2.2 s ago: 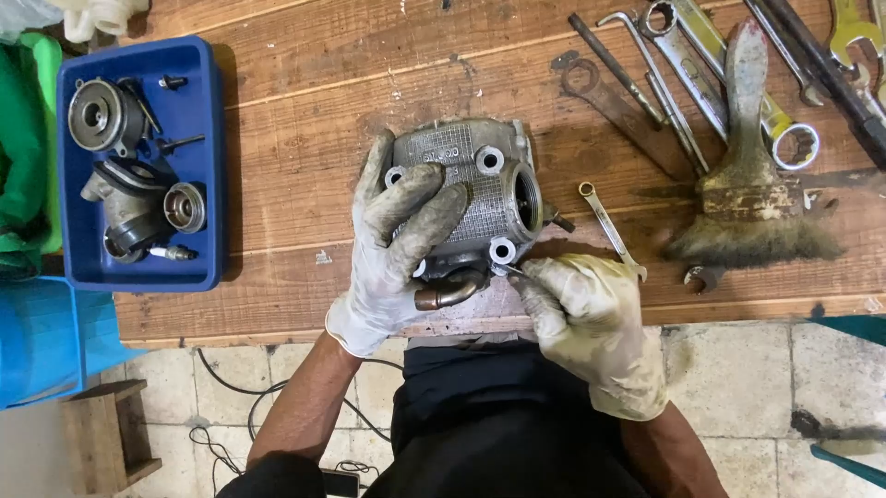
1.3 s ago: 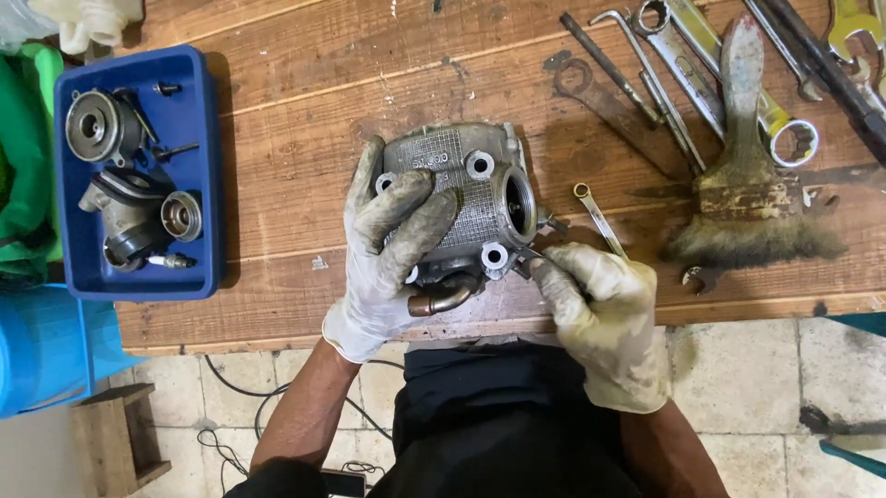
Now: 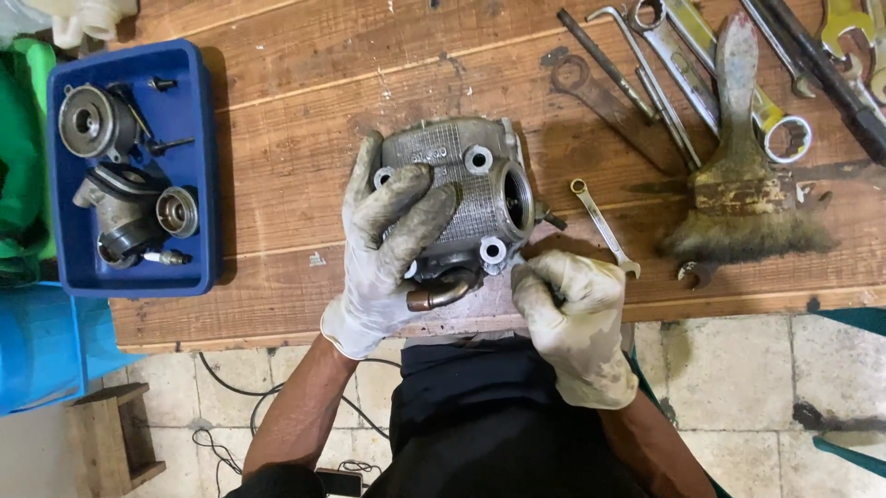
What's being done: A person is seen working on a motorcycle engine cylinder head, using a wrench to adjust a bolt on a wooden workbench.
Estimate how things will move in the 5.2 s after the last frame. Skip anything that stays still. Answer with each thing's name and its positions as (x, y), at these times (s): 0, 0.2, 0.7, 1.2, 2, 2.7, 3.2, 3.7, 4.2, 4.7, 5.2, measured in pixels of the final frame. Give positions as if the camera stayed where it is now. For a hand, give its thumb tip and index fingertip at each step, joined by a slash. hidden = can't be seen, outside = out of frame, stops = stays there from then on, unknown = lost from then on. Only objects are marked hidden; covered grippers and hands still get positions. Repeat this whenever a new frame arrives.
grey metal cylinder head: (453, 199) (452, 200) (450, 201) (455, 198) (456, 198) (456, 197) (456, 197) (456, 198) (456, 196) (470, 193) (467, 186)
small flat metal scraper blade: (521, 260) (527, 248) (563, 236) (529, 251) (529, 252) (529, 251) (531, 253) (533, 250) (584, 250) (609, 224) (537, 222)
left hand: (472, 273)/(441, 198) (473, 275)/(442, 202) (475, 273)/(440, 201) (478, 270)/(443, 203) (478, 268)/(442, 201) (475, 275)/(442, 203) (477, 272)/(442, 200) (478, 271)/(444, 202) (479, 271)/(442, 202) (504, 260)/(440, 197) (508, 247)/(439, 194)
right hand: (519, 267)/(536, 297) (528, 253)/(540, 295) (570, 262)/(577, 253) (535, 261)/(541, 233) (518, 259)/(532, 242) (530, 253)/(539, 240) (533, 253)/(540, 244) (531, 253)/(541, 253) (589, 249)/(606, 221) (635, 225)/(636, 216) (535, 241)/(543, 227)

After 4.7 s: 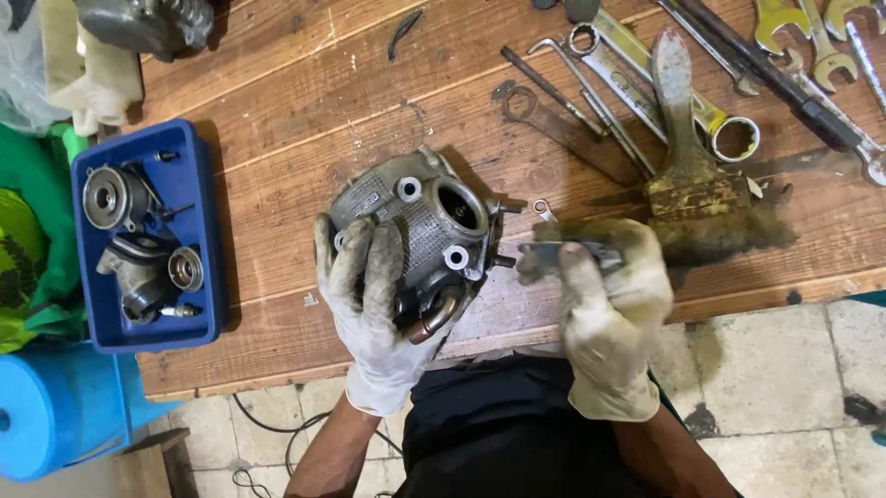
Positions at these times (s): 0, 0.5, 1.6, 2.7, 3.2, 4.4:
small flat metal scraper blade: (551, 246) (494, 248) (492, 231) (504, 221) (490, 232) (517, 206)
left hand: (461, 289)/(387, 241) (465, 276)/(386, 238) (449, 279)/(387, 228) (441, 287)/(386, 231) (457, 274)/(388, 230) (451, 277)/(389, 235)
right hand: (571, 246)/(578, 235) (494, 266)/(499, 253) (499, 237)/(502, 241) (513, 226)/(515, 235) (494, 242)/(492, 237) (524, 216)/(520, 217)

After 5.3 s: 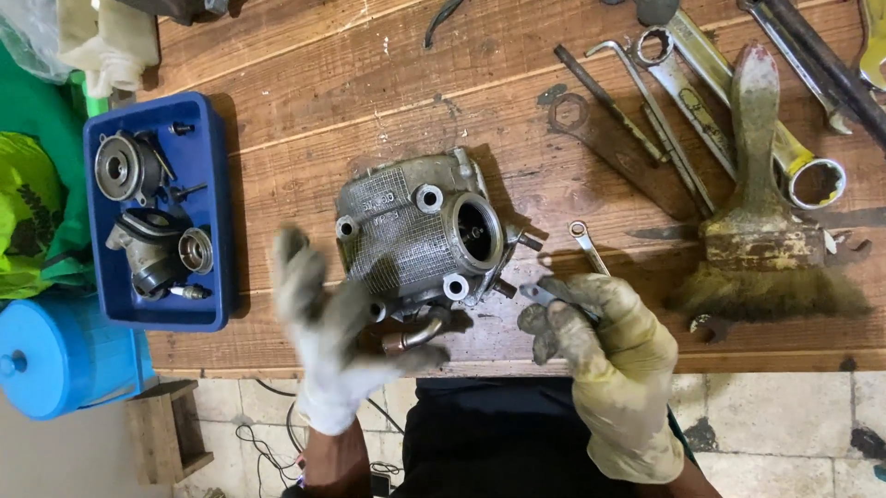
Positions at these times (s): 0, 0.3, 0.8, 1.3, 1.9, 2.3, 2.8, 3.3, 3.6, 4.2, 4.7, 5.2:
small flat metal scraper blade: (550, 300) (495, 404) (495, 396) (521, 293) (540, 268) (520, 291) (507, 270) (532, 267) (506, 290) (525, 254) (528, 310) (514, 307)
left hand: (437, 365)/(382, 299) (511, 472)/(474, 368) (439, 394)/(461, 390) (386, 338)/(313, 253) (418, 322)/(369, 237) (406, 321)/(365, 233) (395, 329)/(367, 234) (385, 316)/(361, 236) (385, 329)/(359, 234) (390, 330)/(361, 234) (394, 332)/(374, 234) (396, 330)/(375, 239)
right hand: (559, 313)/(562, 294) (532, 423)/(536, 398) (545, 387)/(556, 366) (506, 296)/(516, 280) (537, 266)/(549, 256) (512, 289)/(529, 284) (520, 272)/(525, 285) (542, 282)/(549, 276) (515, 305)/(516, 273) (544, 287)/(543, 265) (533, 317)/(548, 306) (516, 311)/(538, 312)

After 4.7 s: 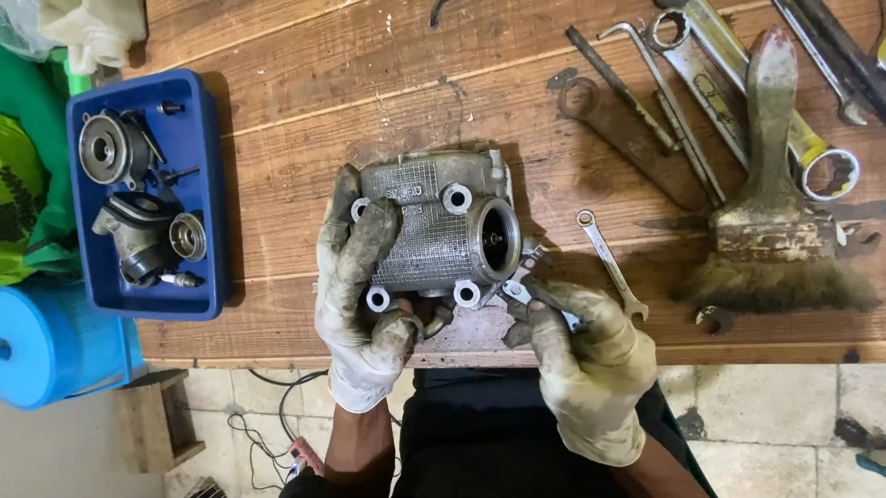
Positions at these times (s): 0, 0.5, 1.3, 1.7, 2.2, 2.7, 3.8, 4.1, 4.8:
small flat metal scraper blade: (533, 302) (519, 299) (510, 299) (513, 288) (536, 292) (515, 291) (538, 254) (518, 287) hidden
left hand: (401, 324)/(379, 221) (403, 321)/(380, 226) (402, 328)/(378, 226) (398, 329)/(379, 224) (395, 328)/(378, 229) (394, 330)/(381, 225) (409, 317)/(371, 220) (393, 323)/(378, 229) (464, 311)/(390, 227)
right hand: (538, 308)/(554, 297) (521, 302)/(544, 303) (519, 317)/(521, 298) (545, 305)/(511, 296) (548, 306)/(545, 295) (525, 298)/(536, 310) (563, 283)/(575, 275) (539, 298)/(544, 289) (596, 277)/(603, 249)

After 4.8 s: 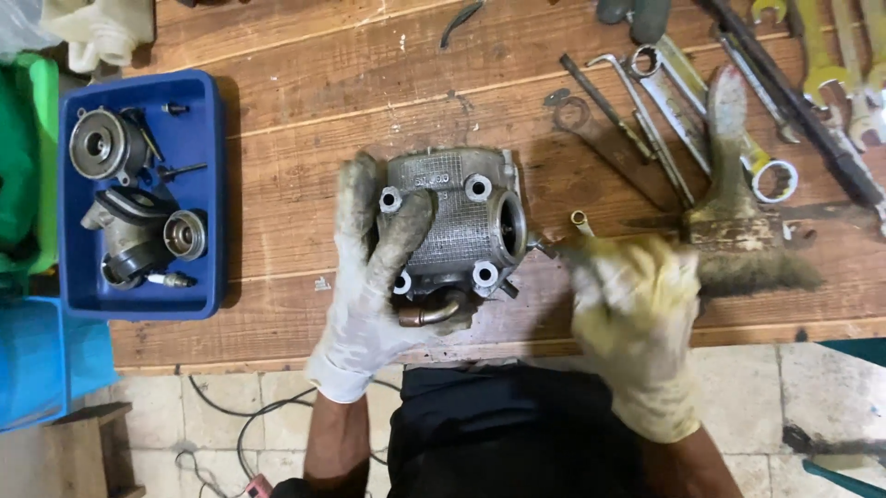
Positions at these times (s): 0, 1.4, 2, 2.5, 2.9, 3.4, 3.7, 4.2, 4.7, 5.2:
grey metal cylinder head: (454, 227) (422, 206) (434, 181) (426, 172) (414, 176) (407, 178) (407, 183) stops
small flat metal scraper blade: hidden hidden (604, 263) (585, 253) (548, 230) (458, 171) (459, 174) (461, 177) (463, 181) hidden
worn wide paintbrush: (730, 208) (594, 253) (725, 159) (735, 166) stops
left hand: (477, 294)/(421, 206) (430, 247)/(407, 109) (431, 193)/(417, 76) (436, 177)/(423, 65) (430, 190)/(427, 73) (436, 187)/(429, 84) (433, 184)/(427, 77) (426, 184)/(419, 79) stops
right hand: (590, 265)/(596, 239) (527, 248)/(521, 217) (732, 167)/(710, 101) (620, 251)/(588, 225) (620, 229)/(589, 199) (500, 163)/(469, 162) (513, 155)/(485, 153) (510, 174)/(494, 188) (509, 192)/(495, 191) (508, 206)/(490, 194)

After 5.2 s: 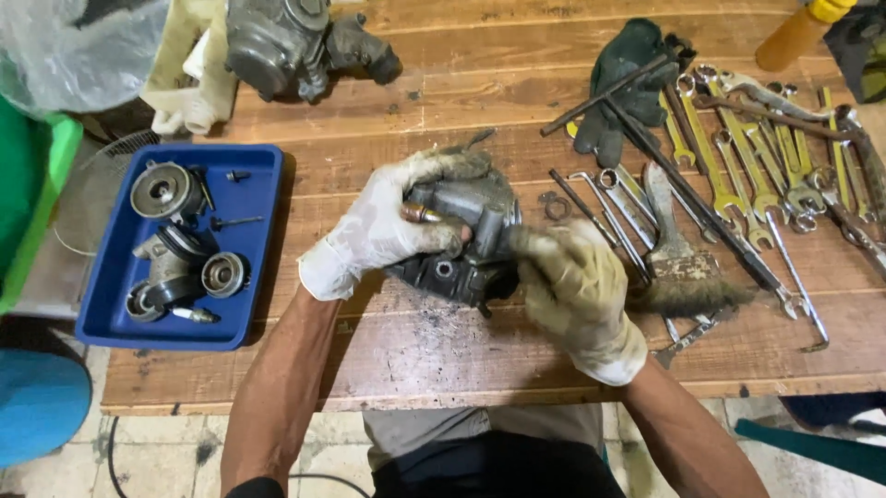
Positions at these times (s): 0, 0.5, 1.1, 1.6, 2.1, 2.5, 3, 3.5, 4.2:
grey metal cylinder head: (455, 234) (460, 231) (460, 232) (461, 231) (464, 231) (465, 232) (467, 233) (472, 235) (469, 286)
left hand: (475, 235)/(477, 165) (481, 231)/(486, 164) (479, 237)/(483, 167) (474, 238)/(479, 167) (478, 233)/(484, 162) (474, 242)/(479, 170) (475, 241)/(482, 169) (477, 249)/(484, 173) (470, 364)/(461, 251)
right hand: (527, 257)/(515, 246) (547, 266)/(526, 254) (533, 259)/(519, 250) (546, 265)/(529, 252) (540, 257)/(523, 251) (526, 262)/(519, 250) (549, 262)/(547, 252) (579, 255)/(567, 246) (539, 340)/(541, 322)

